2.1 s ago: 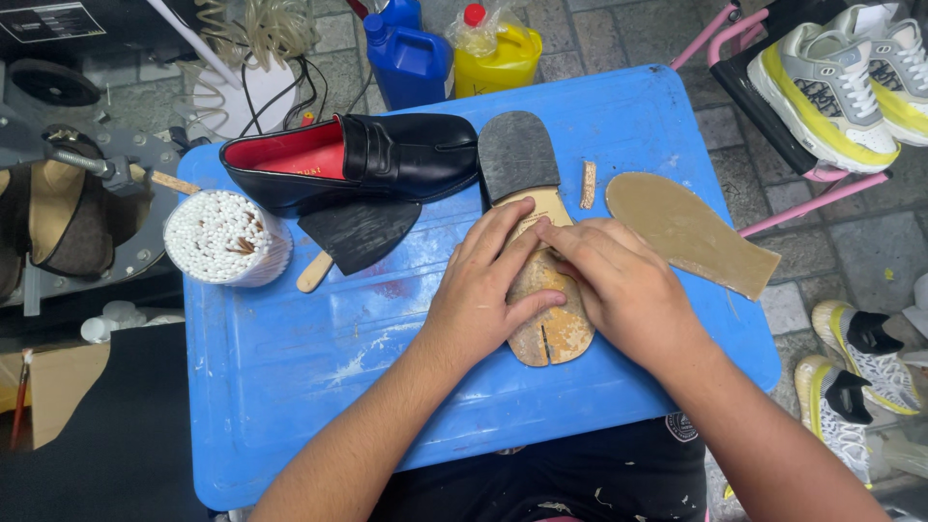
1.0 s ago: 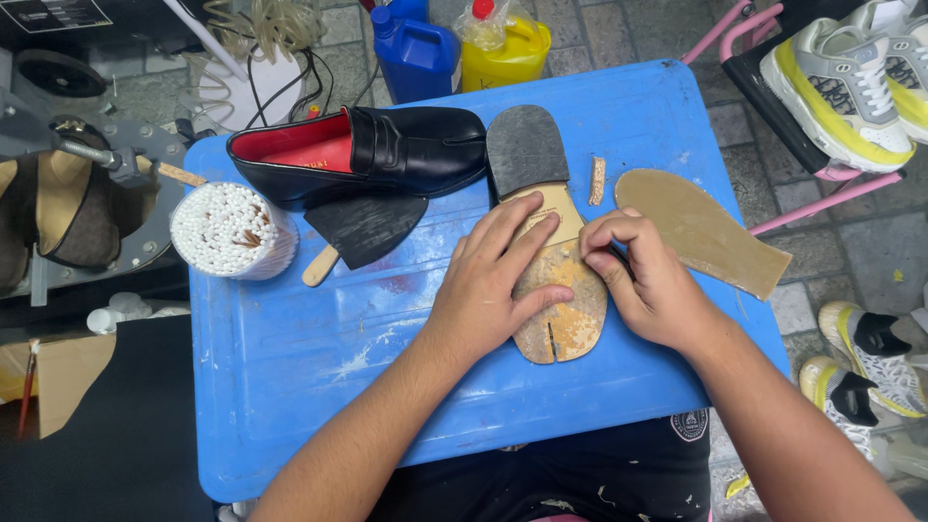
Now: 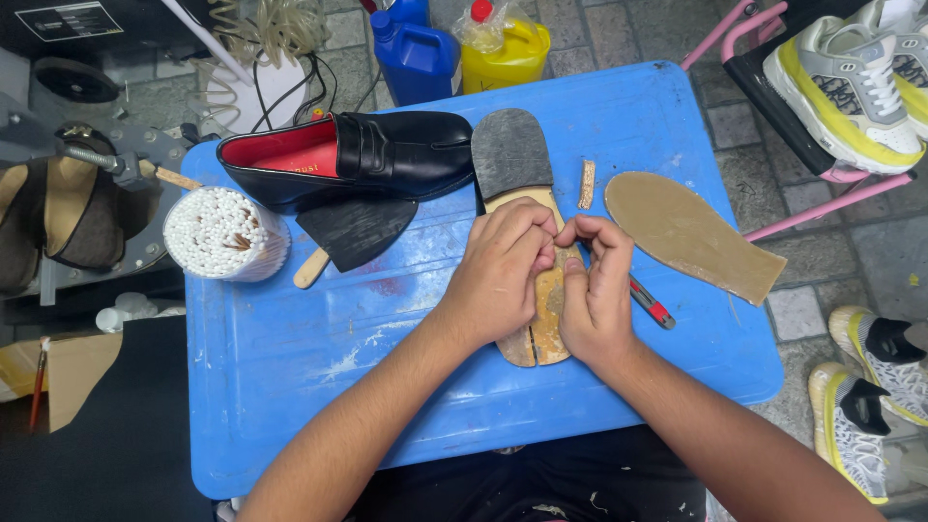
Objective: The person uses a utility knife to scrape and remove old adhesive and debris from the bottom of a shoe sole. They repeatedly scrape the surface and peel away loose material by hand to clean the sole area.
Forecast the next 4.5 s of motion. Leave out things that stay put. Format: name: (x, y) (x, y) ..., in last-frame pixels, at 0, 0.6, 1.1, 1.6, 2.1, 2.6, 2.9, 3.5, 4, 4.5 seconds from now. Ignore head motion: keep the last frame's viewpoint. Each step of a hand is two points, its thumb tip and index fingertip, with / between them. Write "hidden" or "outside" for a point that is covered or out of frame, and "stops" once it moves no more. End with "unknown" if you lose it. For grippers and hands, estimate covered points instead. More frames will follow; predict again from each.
left hand: (544, 259)/(541, 258) (539, 245)/(535, 242) (530, 234)/(537, 221) (527, 235)/(533, 228) (554, 265)/(546, 254) (546, 266)/(548, 257) (539, 263)/(541, 257) (527, 236)/(526, 244) (513, 243)/(506, 235) (536, 278)/(529, 254)
right hand: (571, 263)/(581, 221) (559, 262)/(582, 221) (548, 253)/(530, 219) (562, 261)/(565, 241) (573, 248)/(589, 231) (577, 239)/(581, 229) (578, 236)/(582, 227) (576, 237)/(581, 232) (575, 255)/(585, 230) (582, 258)/(576, 206)

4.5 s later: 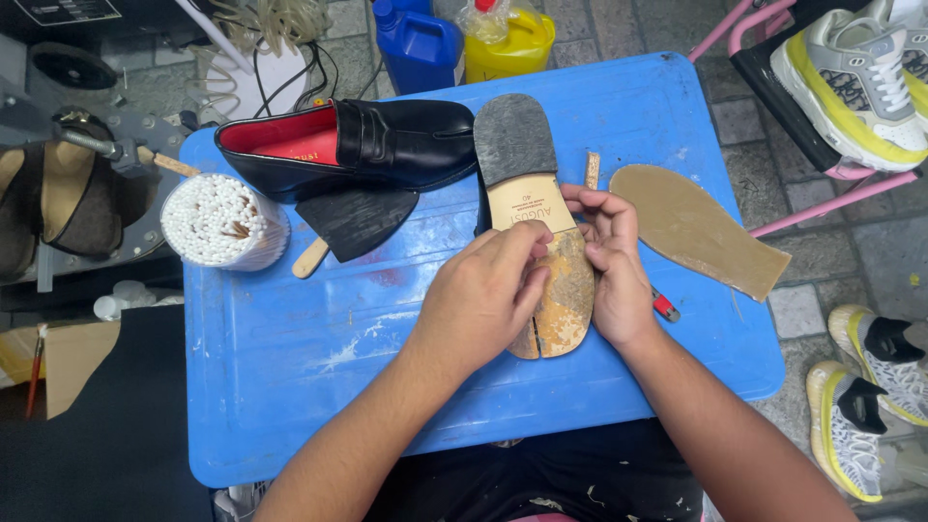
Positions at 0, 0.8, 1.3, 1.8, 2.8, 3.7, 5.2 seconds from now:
black loafer with worn tan sole: (531, 225) (508, 236) (514, 238) (514, 238) (517, 236) (517, 237) (508, 231)
red and black utility knife: (661, 303) (661, 303) (661, 303) (661, 303) (661, 303) (661, 303) (600, 260)
left hand: (546, 269)/(541, 244) (548, 273)/(536, 245) (522, 280)/(497, 261) (536, 278)/(526, 272) (531, 287)/(540, 260) (501, 262)/(494, 251) (518, 368)/(477, 236)
right hand: (592, 249)/(587, 197) (562, 258)/(569, 223) (562, 261)/(569, 228) (560, 262)/(570, 226) (559, 255)/(568, 216) (561, 256)/(572, 215) (589, 271)/(593, 245)

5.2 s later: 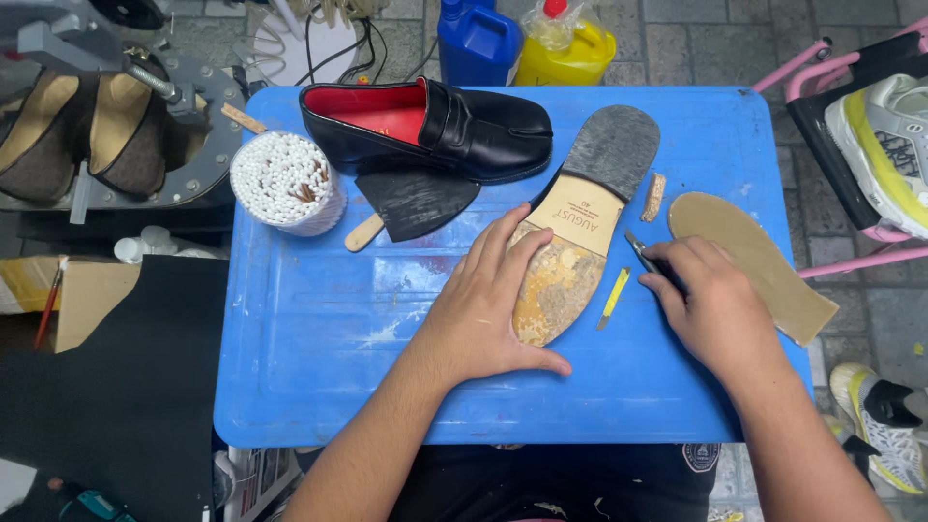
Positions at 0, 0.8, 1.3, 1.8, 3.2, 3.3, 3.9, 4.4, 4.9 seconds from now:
black loafer with worn tan sole: (577, 228) (584, 228) (583, 225) hidden (575, 210) (577, 210) (591, 215) (587, 215) (576, 221)
red and black utility knife: (655, 271) (678, 284) (664, 285) (651, 302) hidden hidden (735, 327) stops
right hand: (641, 280)/(650, 255) (597, 324)/(591, 293) (596, 322)/(560, 289) (584, 310)/(564, 280) (574, 246)/(555, 205) (573, 248)/(552, 205) (571, 246)/(546, 201) (581, 233)/(548, 192) (582, 236)/(546, 201)

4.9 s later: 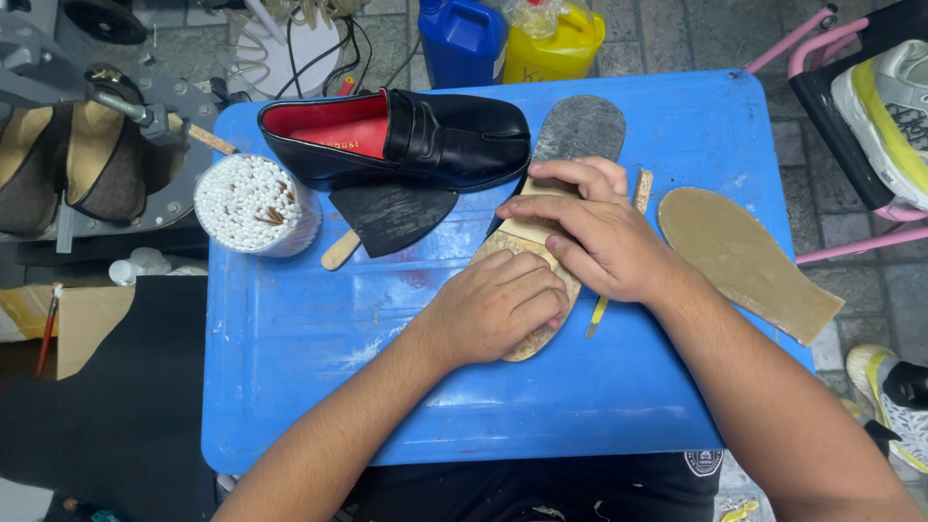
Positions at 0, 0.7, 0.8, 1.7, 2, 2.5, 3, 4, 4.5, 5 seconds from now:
black loafer with worn tan sole: (547, 228) (546, 219) (546, 217) (581, 279) (574, 297) (562, 292) (568, 282) (567, 302) stops
left hand: (556, 321)/(552, 310) (556, 326)/(566, 281) (552, 323)/(553, 283) (527, 341)/(522, 321) (523, 348)/(515, 338) (514, 344)/(508, 342) (515, 350)/(494, 324) (526, 337)/(513, 331) (511, 328)/(500, 315) (522, 320)/(492, 299)
right hand: (555, 242)/(514, 208) (558, 233)/(529, 189) (553, 233)/(529, 187) (549, 280)/(578, 240) (548, 293)/(573, 250) (536, 289)/(560, 247) (537, 274)/(579, 244) (538, 296)/(573, 238) (537, 300)/(570, 244) (532, 307)/(572, 245)

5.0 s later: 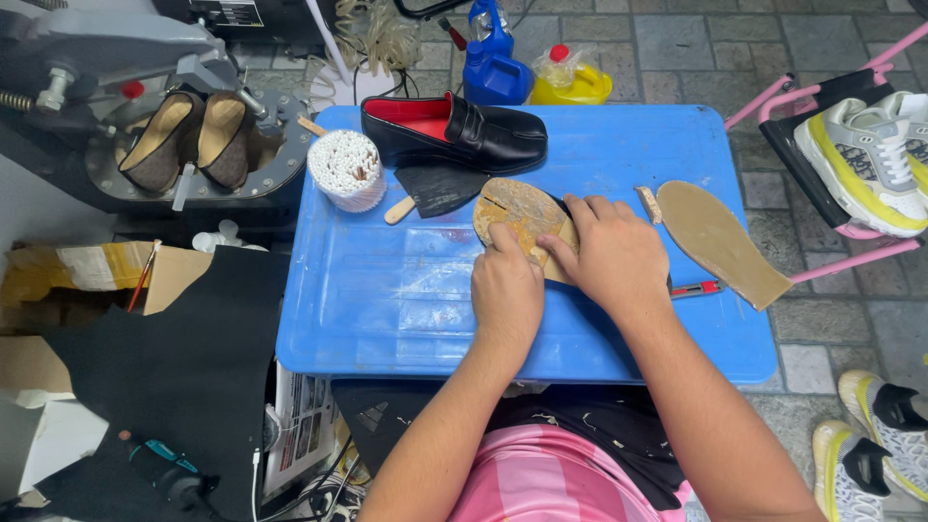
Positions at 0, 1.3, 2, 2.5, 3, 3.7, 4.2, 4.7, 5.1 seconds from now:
black loafer with worn tan sole: (563, 244) (571, 230) (576, 234) (571, 233) (582, 256) (581, 256) (587, 253) stops
red and black utility knife: (684, 291) (684, 291) (684, 291) (684, 291) (684, 291) (684, 291) (684, 291) (684, 291) (648, 306)
left hand: (531, 261)/(509, 239) (530, 267)/(528, 260) (560, 244)/(556, 234) (553, 254)/(550, 243) (502, 247)/(501, 234) (517, 243)/(511, 230) (507, 234)/(509, 223) (505, 227)/(502, 220) (515, 233)/(512, 213)
right hand: (540, 242)/(571, 198) (553, 231)/(566, 193) (561, 228)/(556, 198) (559, 222)/(555, 198) (568, 245)/(568, 213) (576, 230)/(573, 209) (712, 492)/(703, 468) outside/(639, 487) (639, 318)/(642, 296)

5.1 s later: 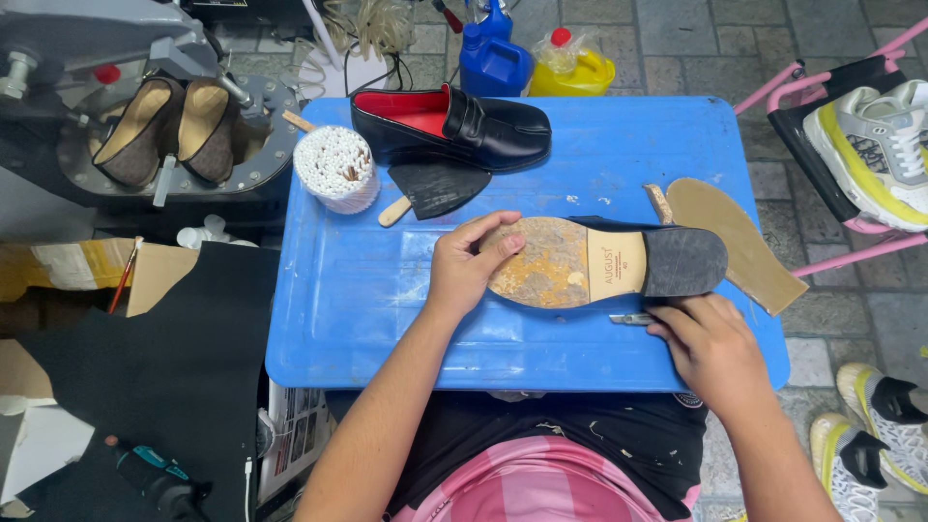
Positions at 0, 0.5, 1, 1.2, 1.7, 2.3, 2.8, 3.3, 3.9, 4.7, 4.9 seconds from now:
black loafer with worn tan sole: (600, 262) (600, 267) (599, 267) (603, 267) (600, 258) (599, 256) (600, 257) (597, 258) (591, 254) stops
red and black utility knife: (661, 319) (627, 263) (621, 247) (620, 248) (612, 251) (611, 220) (603, 202) (576, 206) (569, 197) (562, 189) (562, 187)
left hand: (521, 241)/(518, 219) (524, 243)/(521, 218) (547, 315)/(528, 206) (554, 318)/(518, 200) (552, 311)/(497, 194) (541, 273)/(515, 203) (532, 244)/(535, 219) (525, 247)/(523, 238) (523, 242)/(521, 236) (535, 241)/(525, 226) (532, 239)/(524, 220)
right hand: (651, 329)/(654, 307) (600, 280)/(586, 250) (601, 271)/(568, 250) (590, 271)/(563, 250) (581, 268)/(556, 239) (585, 229)/(579, 213) (608, 199)/(577, 187) (566, 183)/(549, 177) (555, 183)/(544, 179) (555, 179)/(544, 176) (554, 187)/(540, 182)

